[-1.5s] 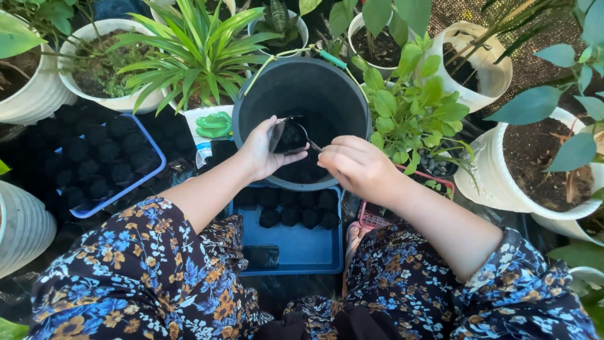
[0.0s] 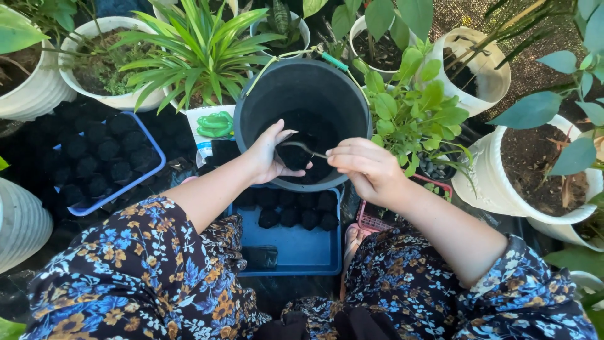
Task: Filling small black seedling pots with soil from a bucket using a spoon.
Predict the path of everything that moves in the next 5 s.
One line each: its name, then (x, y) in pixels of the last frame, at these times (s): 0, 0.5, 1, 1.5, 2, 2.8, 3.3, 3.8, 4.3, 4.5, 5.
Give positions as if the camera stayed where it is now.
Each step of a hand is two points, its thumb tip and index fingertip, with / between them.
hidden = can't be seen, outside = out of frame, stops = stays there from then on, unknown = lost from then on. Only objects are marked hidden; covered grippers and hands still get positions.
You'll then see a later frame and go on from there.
small black seedling bag: (294, 152) (294, 155) (294, 155) (290, 152) (271, 130) (273, 133) (281, 124) (280, 124) (279, 125) stops
metal spoon: (315, 154) (322, 144) (320, 145) (317, 145) (349, 116) (312, 166) (324, 159) (324, 162) (322, 163) (322, 157) (352, 127)
left hand: (282, 118)/(302, 131) (287, 124)/(304, 135) (291, 126)/(309, 137) (285, 124)/(303, 131) (253, 113)/(262, 110) (254, 112)/(273, 106) (263, 104)/(281, 96) (261, 103)/(279, 96) (259, 105)/(278, 96) (259, 104)/(279, 95) (257, 109)/(277, 103)
right hand: (339, 159)/(329, 161) (352, 147)/(342, 150) (348, 147)/(337, 150) (342, 154)/(333, 153) (364, 115)/(358, 116) (315, 162)/(312, 164) (340, 144)/(330, 149) (344, 147)/(334, 151) (341, 147)/(331, 151) (346, 137)/(335, 143) (399, 92)/(375, 105)

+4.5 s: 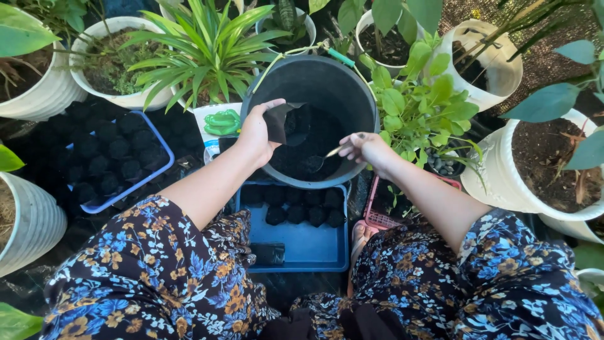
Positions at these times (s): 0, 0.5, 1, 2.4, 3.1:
small black seedling bag: (285, 124) (284, 127) (301, 139) (301, 150) (300, 144)
metal spoon: (328, 155) (359, 124) (328, 133) (326, 139) (325, 139)
left hand: (265, 102)/(286, 93) (264, 106)/(283, 100) (290, 119)/(309, 122) (296, 119)/(313, 130) (279, 106)/(311, 125)
right hand: (353, 134)/(342, 141) (407, 88)/(383, 102) (350, 135)/(341, 137) (354, 146)/(346, 150) (360, 156)/(342, 150)

